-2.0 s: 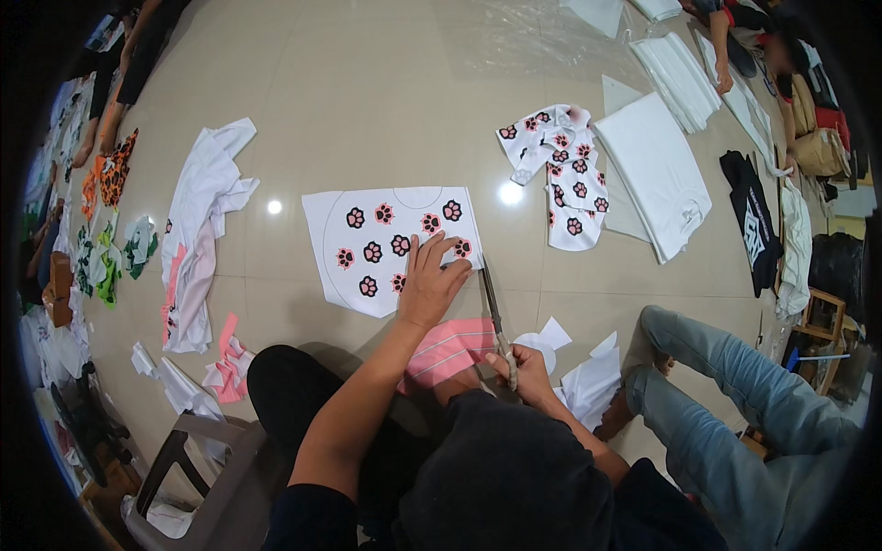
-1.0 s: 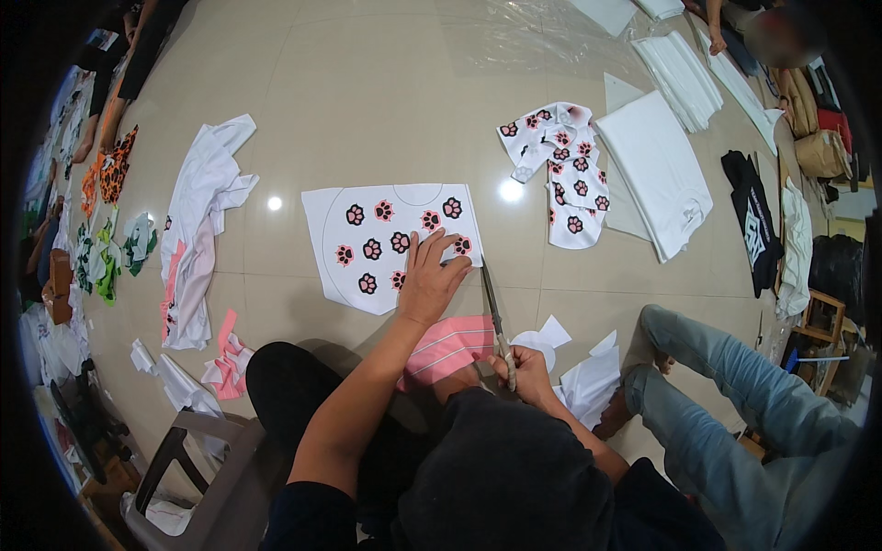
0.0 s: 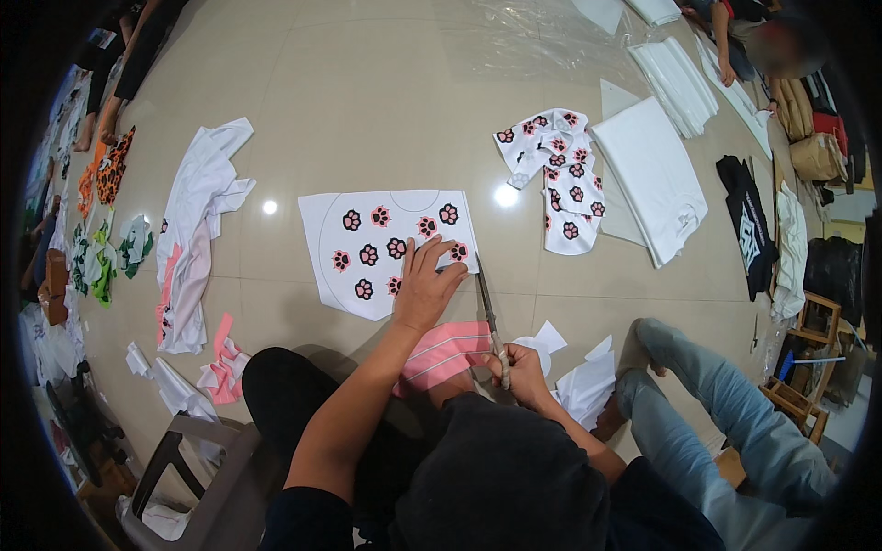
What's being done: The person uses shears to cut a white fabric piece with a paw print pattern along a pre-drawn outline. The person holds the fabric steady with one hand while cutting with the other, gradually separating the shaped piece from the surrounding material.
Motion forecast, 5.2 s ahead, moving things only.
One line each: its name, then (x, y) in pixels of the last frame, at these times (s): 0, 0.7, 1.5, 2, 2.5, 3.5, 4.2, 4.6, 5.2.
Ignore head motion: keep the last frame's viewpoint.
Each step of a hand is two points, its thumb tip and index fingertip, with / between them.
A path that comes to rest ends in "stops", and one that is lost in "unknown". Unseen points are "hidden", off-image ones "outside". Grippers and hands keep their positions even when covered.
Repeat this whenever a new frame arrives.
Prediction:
large metal shears: (491, 320) (488, 307) (489, 307) (487, 296) (489, 297) (485, 283) (484, 277) stops
right hand: (484, 355)/(489, 364) (480, 344)/(487, 352) (480, 344)/(487, 353) (479, 331)/(486, 340) (479, 335)/(487, 343) (476, 319)/(485, 330) (477, 313)/(485, 322) (473, 307)/(481, 314) (473, 307)/(481, 315)

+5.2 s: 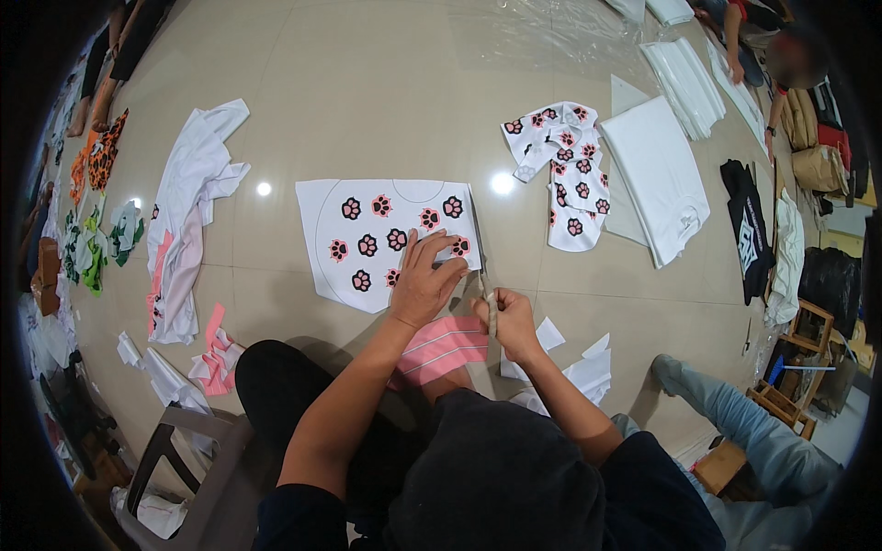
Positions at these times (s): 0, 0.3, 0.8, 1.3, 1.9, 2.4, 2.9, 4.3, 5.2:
white paw print fabric piece with drawn outline: (382, 238) (382, 238) (382, 238) (382, 238) (382, 238) (382, 238) (392, 245) (400, 196) (401, 196)
large metal shears: (484, 267) (482, 259) (484, 260) (483, 256) (484, 258) (483, 260) (540, 343) (526, 320) (515, 295)
thin white fabric strip: hidden hidden hidden hidden hidden hidden (522, 281) (539, 295) (539, 295)
left hand: (464, 273)/(461, 264) (463, 274)/(460, 265) (462, 274)/(461, 265) (463, 274)/(461, 265) (463, 274)/(460, 265) (462, 274)/(460, 265) (450, 270)/(438, 252) (436, 274)/(428, 237) (440, 278)/(441, 271)
right hand: (472, 300)/(480, 309) (470, 290)/(477, 298) (472, 291)/(481, 300) (472, 289)/(479, 298) (473, 292)/(480, 300) (475, 296)/(480, 303) (520, 373)/(524, 380) (517, 359)/(529, 357) (533, 328)/(545, 329)

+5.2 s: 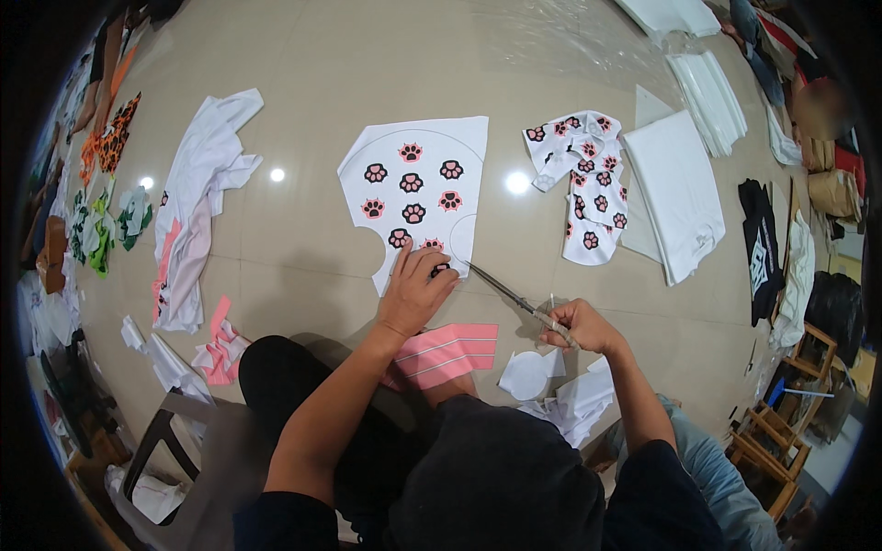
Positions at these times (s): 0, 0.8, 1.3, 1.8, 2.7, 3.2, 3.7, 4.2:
large metal shears: (525, 304) (532, 286) (532, 285) (531, 287) (530, 292) (523, 290) (519, 297) (514, 303)
right hand: (541, 339)/(553, 341) (561, 312)/(573, 312) (563, 311)/(573, 311) (565, 315)/(571, 314) (556, 322)/(564, 320) (548, 321)/(558, 319) (546, 331)/(551, 329) (537, 340)/(540, 339)

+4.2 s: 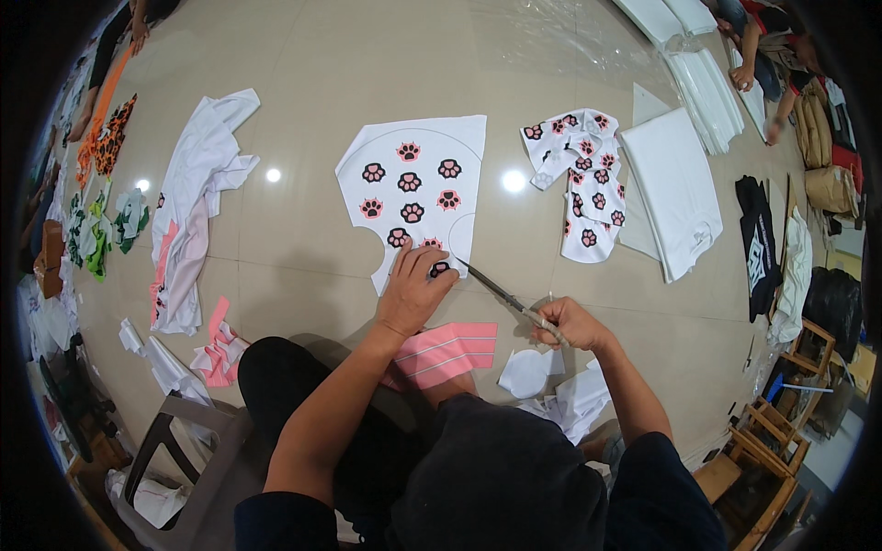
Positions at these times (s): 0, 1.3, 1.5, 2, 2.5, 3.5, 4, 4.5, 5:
large metal shears: (513, 302) (500, 307) (497, 308) (492, 312) (488, 309) (474, 317) (467, 316) stops
right hand: (536, 338)/(539, 337) (511, 345)/(521, 346) (508, 347)/(517, 349) (501, 351)/(507, 354) (496, 352)/(504, 353) (470, 354)/(475, 359) (460, 355)/(464, 360) (457, 352)/(457, 352) (446, 351)/(452, 355)

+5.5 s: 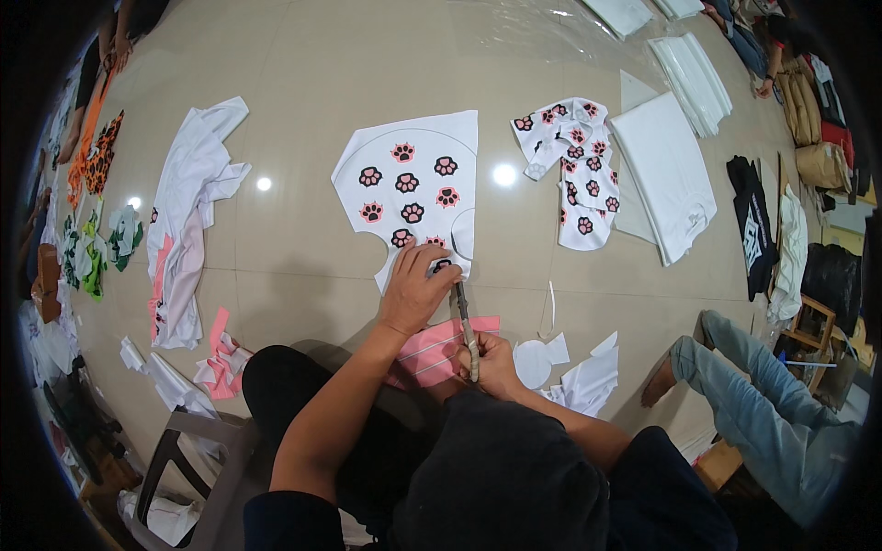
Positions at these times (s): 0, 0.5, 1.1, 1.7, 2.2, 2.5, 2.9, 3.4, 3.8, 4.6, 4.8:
white paw print fabric piece with drawn outline: (411, 197) (417, 198) (419, 199) (419, 201) (418, 203) (418, 203) (418, 205) (414, 212) stops
left hand: (455, 281)/(455, 271) (464, 280)/(465, 267) (447, 251)/(439, 214) (444, 249)/(438, 215) (448, 252)/(439, 216) (450, 254)/(439, 218) (452, 257)/(439, 221) (454, 261)/(437, 225) (429, 239)/(418, 204) (440, 248)/(419, 212) (440, 250)/(419, 214)
right hand: (450, 346)/(457, 352) (461, 345)/(463, 349) (462, 341)/(465, 343) (462, 341)/(465, 343) (462, 340)/(464, 344) (461, 337)/(463, 340) (461, 336)/(461, 336) stops

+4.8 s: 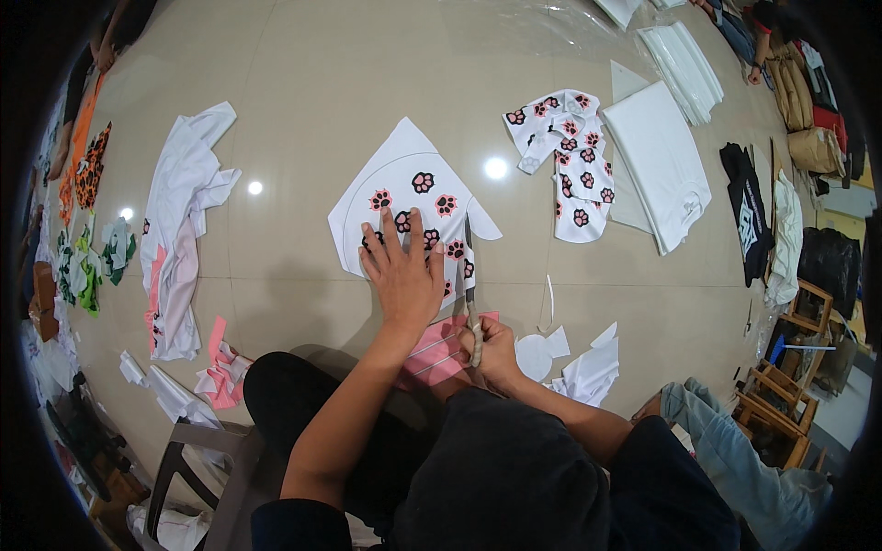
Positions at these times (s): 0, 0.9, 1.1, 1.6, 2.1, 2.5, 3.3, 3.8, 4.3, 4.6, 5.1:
large metal shears: (470, 289) (470, 283) (469, 282) (467, 280) (466, 280) (465, 277) (464, 274) (462, 268) (460, 257) (459, 253) (482, 278)
left hand: (436, 248)/(413, 213) (440, 251)/(419, 218) (441, 251)/(422, 219) (442, 252)/(421, 220) (445, 256)/(424, 224) (449, 255)/(426, 227) (455, 259)/(432, 233) stops
right hand: (458, 329)/(458, 328) (456, 323)/(456, 326) (455, 320)/(456, 324) (453, 320)/(454, 325) (452, 320)/(454, 325) (449, 316)/(452, 321) (447, 311)/(448, 318) (439, 310)/(443, 313) (433, 307)/(435, 307) (432, 303)/(434, 301) (465, 316)/(465, 321)

